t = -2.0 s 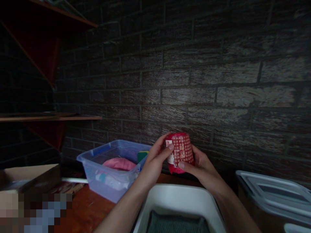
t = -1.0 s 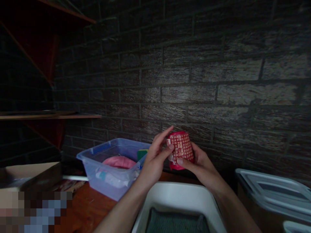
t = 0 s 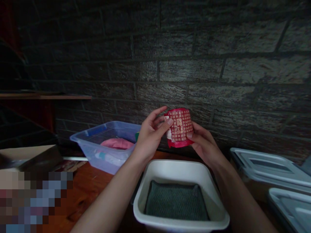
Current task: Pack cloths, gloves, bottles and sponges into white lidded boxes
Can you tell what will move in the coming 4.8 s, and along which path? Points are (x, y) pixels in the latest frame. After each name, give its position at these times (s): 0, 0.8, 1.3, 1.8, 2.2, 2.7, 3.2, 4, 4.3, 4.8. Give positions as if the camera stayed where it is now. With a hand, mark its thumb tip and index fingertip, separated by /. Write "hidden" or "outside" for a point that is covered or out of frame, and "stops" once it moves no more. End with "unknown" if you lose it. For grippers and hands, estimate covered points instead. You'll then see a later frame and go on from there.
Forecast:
red roll of bags with paper label: (179, 127) (184, 126) (183, 124) (182, 123) (187, 119) (175, 122) (177, 125) (175, 120) (178, 120) (172, 126)
left hand: (173, 120)/(168, 107) (173, 120)/(177, 114) (179, 125)/(180, 113) (178, 124)/(174, 114) (174, 122)/(167, 110) (179, 126)/(178, 116) (183, 130)/(176, 118) (170, 119)/(171, 111) (178, 123)/(175, 113) (177, 124)/(173, 117)
right hand: (187, 133)/(182, 120) (184, 134)/(183, 121) (187, 131)/(186, 118) (185, 135)/(182, 119) (187, 129)/(187, 117) (182, 136)/(184, 113) (175, 143)/(185, 114) (185, 130)/(187, 115) (181, 133)/(186, 116) (190, 129)/(186, 120)

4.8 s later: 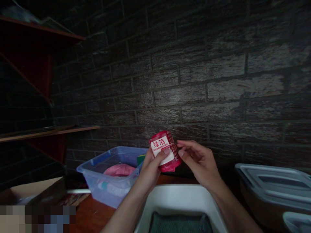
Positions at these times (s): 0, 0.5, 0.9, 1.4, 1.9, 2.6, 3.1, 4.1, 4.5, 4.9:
red roll of bags with paper label: (165, 150) (169, 152) (170, 155) (171, 152) (172, 155) (173, 159) (173, 156) (170, 160) (174, 153) (175, 148)
left hand: (168, 148)/(167, 141) (179, 159)/(172, 142) (183, 164)/(173, 144) (183, 166)/(173, 141) (174, 162)/(171, 141) (180, 168)/(174, 143) (182, 168)/(171, 138) (164, 144)/(174, 146) (164, 144)/(179, 146) (165, 145)/(178, 148)
right hand: (180, 152)/(176, 143) (176, 158)/(177, 137) (183, 149)/(180, 137) (179, 158)/(180, 135) (172, 175)/(175, 138) (170, 177)/(173, 138) (172, 175)/(175, 136) (180, 149)/(178, 138) (184, 143)/(178, 142) (186, 142)/(178, 144)

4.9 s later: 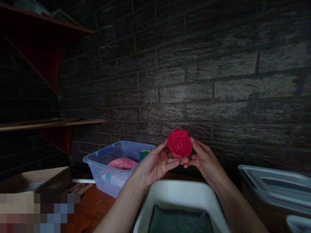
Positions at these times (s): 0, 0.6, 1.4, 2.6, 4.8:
red roll of bags with paper label: (179, 144) (179, 153) (168, 181) (182, 206) (182, 202)
left hand: (169, 141)/(182, 145) (182, 158)/(169, 131) (166, 170)/(172, 160) (175, 215)/(184, 203) (184, 219)/(182, 202)
right hand: (191, 139)/(182, 141) (188, 146)/(187, 134) (177, 208)/(170, 167) (193, 215)/(189, 205) (192, 212)/(188, 195)

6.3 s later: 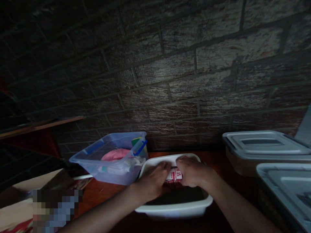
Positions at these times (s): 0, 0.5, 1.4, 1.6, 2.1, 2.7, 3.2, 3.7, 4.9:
left hand: (168, 192)/(173, 168) (169, 192)/(173, 165) (169, 167)/(168, 160) (171, 150)/(172, 153) (165, 144)/(165, 148) (167, 149)/(168, 152) (169, 151)/(171, 148) (169, 158)/(170, 156) (178, 166)/(178, 165)
right hand: (186, 182)/(181, 171) (184, 187)/(181, 170) (175, 166)/(178, 162) (172, 152)/(176, 156) (169, 143)/(169, 147) (170, 140)/(168, 142) (167, 141)/(168, 145) (163, 144)/(161, 144) (169, 146)/(165, 145)

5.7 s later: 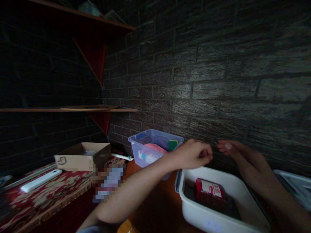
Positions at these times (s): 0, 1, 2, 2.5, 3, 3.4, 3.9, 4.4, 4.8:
yellow and green sponge: (173, 146) (173, 146) (171, 144) (169, 140) (167, 136) (199, 125) (223, 134) (226, 142) (231, 142)
left hand: (209, 158)/(212, 159) (163, 141)/(163, 140) (158, 148)/(155, 146) (156, 149)/(155, 146) unknown
right hand: (224, 146)/(218, 142) (168, 138)/(170, 138) (170, 143)/(171, 140) (168, 144)/(169, 141) (168, 137)/(170, 133) (206, 126)/(205, 124) (235, 146)/(234, 130) (229, 155)/(227, 128) (231, 151)/(230, 129)

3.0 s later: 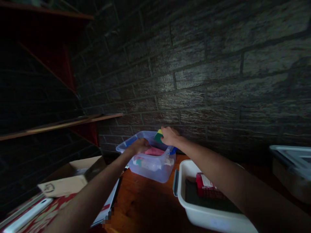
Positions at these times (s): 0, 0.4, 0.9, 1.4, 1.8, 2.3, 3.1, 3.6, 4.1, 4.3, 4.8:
yellow and green sponge: (159, 137) (190, 119) (222, 124) (225, 132) (227, 131) (221, 132) (225, 129) (223, 130) (218, 123) (219, 122) (226, 122)
right hand: (160, 137)/(162, 133) (196, 118)/(195, 116) (231, 136)/(227, 118) (226, 149)/(219, 116) (227, 142)/(222, 117) (228, 123)/(217, 120) (230, 120)/(220, 119) (226, 117)/(215, 127) (235, 117)/(218, 116) (234, 120)/(219, 115) (233, 121)/(222, 114)

